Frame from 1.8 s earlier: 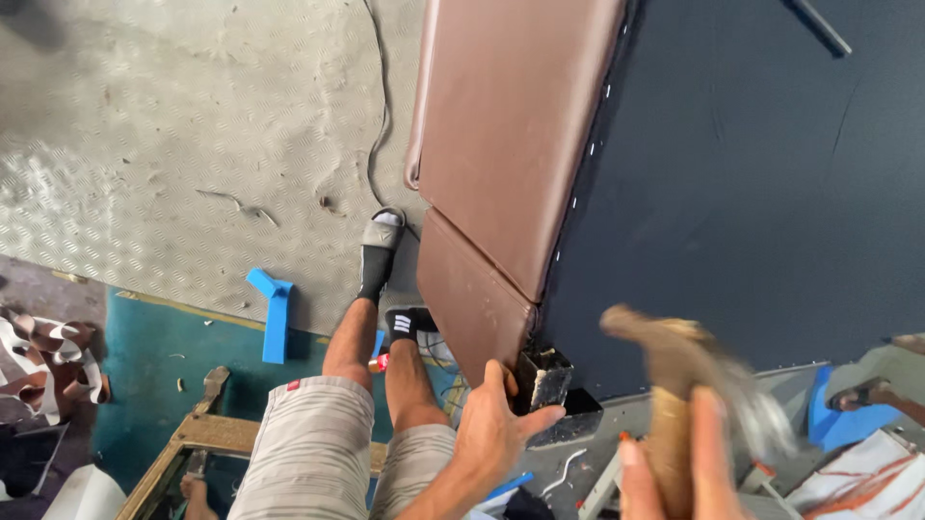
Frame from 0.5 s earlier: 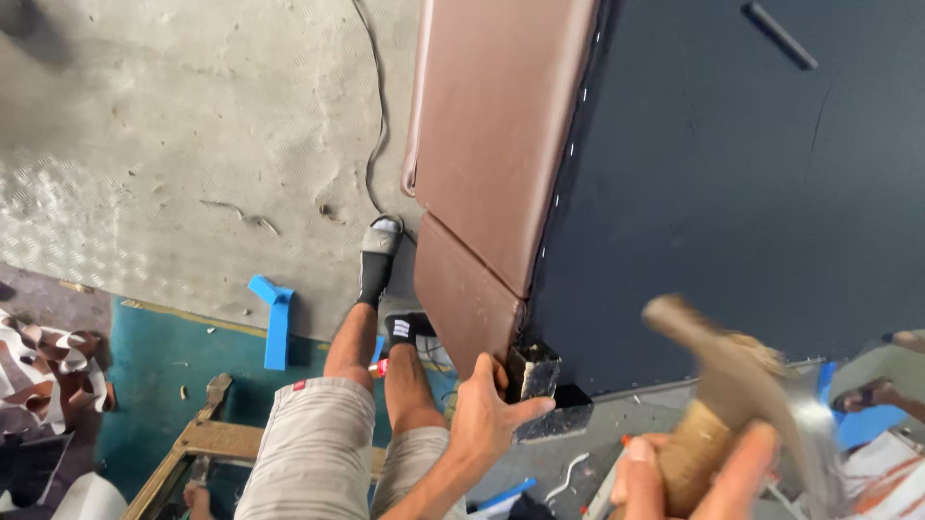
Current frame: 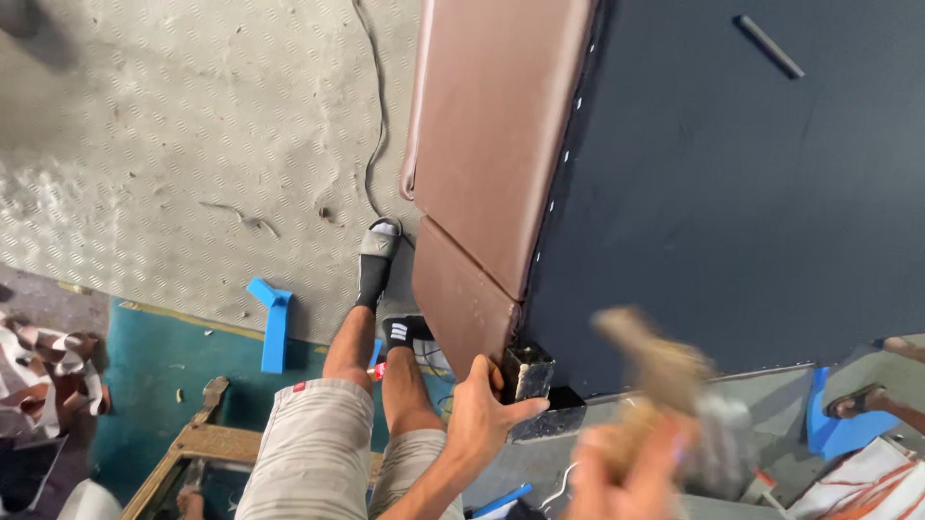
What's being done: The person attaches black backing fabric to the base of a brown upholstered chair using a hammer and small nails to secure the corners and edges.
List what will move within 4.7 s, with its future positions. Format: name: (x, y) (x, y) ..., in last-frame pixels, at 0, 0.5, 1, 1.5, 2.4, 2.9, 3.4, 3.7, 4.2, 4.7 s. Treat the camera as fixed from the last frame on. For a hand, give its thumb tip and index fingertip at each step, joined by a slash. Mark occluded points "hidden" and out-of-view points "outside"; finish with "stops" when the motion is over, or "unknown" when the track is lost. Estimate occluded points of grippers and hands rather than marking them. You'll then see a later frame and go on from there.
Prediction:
claw hammer with wooden handle: (653, 407) (558, 377) (565, 393) (595, 397) (606, 506) outside (545, 507) (533, 508) (472, 455) (463, 446)
small nail: hidden hidden hidden hidden hidden (604, 518) (623, 456) (634, 422) hidden hidden
left hand: (544, 408)/(494, 391) (545, 412)/(494, 394) (544, 409)/(493, 393) (544, 409)/(494, 393) (583, 498)/(598, 483) (591, 495)/(594, 481) (542, 492)/(545, 483) (633, 423)/(637, 413) (606, 374)/(608, 366) (617, 418)/(611, 407)
right hand: (575, 431)/(623, 377) (550, 434)/(587, 370) (548, 435)/(592, 374) (562, 444)/(619, 400) (543, 517)/(569, 498) outside/(589, 511) outside/(531, 508) outside/(520, 507) (461, 497)/(487, 465) (457, 491)/(467, 462)

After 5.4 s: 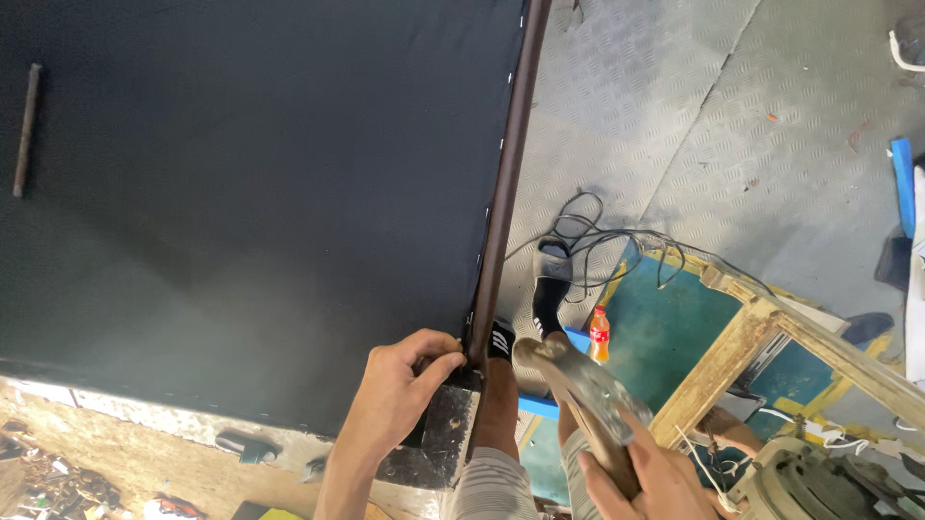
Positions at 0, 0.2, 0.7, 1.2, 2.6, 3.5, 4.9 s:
claw hammer with wooden handle: (590, 407) (564, 377) (512, 344) (505, 353) (512, 368) (506, 370) (521, 375)
small nail: (460, 344) (462, 346) (463, 348) hidden (464, 363) (466, 367) hidden
left hand: (458, 358)/(458, 349) (458, 358)/(458, 350) (458, 359)/(462, 348) (458, 363)/(459, 355) (461, 412)/(464, 360) (463, 411)/(462, 365) (456, 413)/(461, 374)
right hand: (594, 464)/(616, 401) (566, 443)/(571, 373) (521, 409)/(522, 313) (523, 413)/(516, 309) (536, 437)/(527, 341) (526, 441)/(519, 347) (541, 447)/(542, 347)

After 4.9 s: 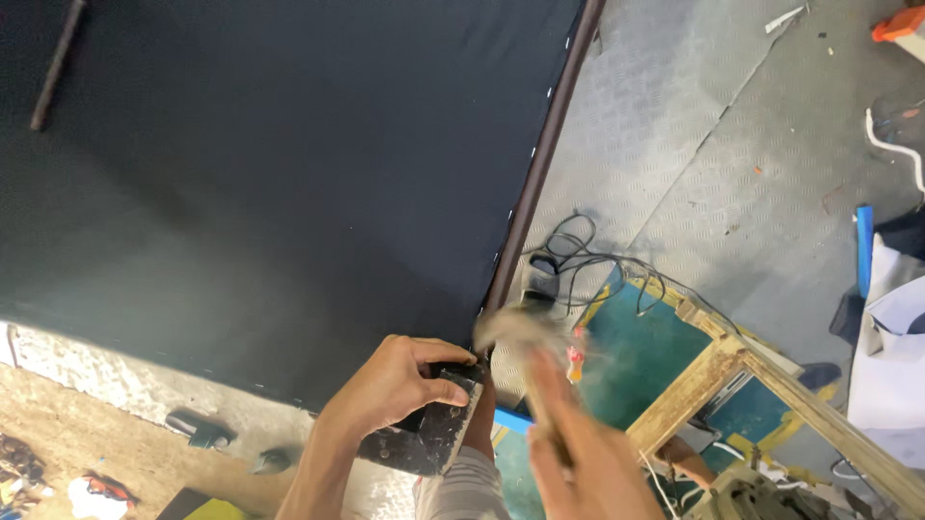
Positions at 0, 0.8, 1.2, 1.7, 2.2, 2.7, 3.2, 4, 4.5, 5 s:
claw hammer with wooden handle: (532, 370) (545, 369) (530, 383) (534, 377) (519, 384) (527, 385) (536, 374) (513, 385) (525, 392) (620, 355)
left hand: (461, 401)/(467, 365) (466, 402)/(466, 364) (467, 406)/(464, 368) (491, 420)/(432, 387) (485, 413)/(432, 402) (490, 401)/(434, 405) (488, 395)/(432, 388) (476, 403)/(430, 398) (450, 408)/(431, 394) (405, 322)/(370, 333)
right hand: (543, 440)/(555, 345) (550, 434)/(565, 346) (535, 440)/(548, 350) (539, 441)/(555, 352) (534, 432)/(562, 352) (531, 433)/(548, 353) (539, 421)/(563, 338) (525, 434)/(549, 350) (526, 433)/(542, 356) (583, 398)/(640, 320)

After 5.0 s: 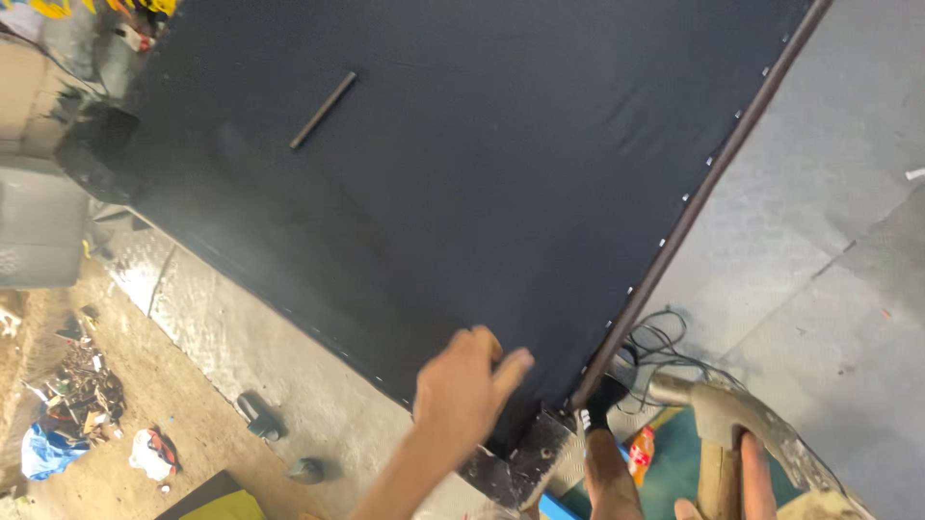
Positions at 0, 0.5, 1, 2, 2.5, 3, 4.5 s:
claw hammer with wooden handle: (720, 445) (595, 455) (608, 462) (754, 510) outside outside (743, 461)
short metal punch rod: (324, 110) (324, 110) (324, 110) (324, 110) (325, 105) (430, 160) (600, 375)
left hand: (529, 355)/(492, 358) (542, 433)/(517, 436) (531, 421)/(512, 440) (532, 416)/(511, 435) (351, 144)/(322, 130) (413, 195)/(424, 195) (582, 396)/(588, 378)
right hand: (673, 478)/(746, 416) (586, 502)/(620, 459) (591, 501)/(618, 464) (656, 510)/(683, 501) unknown

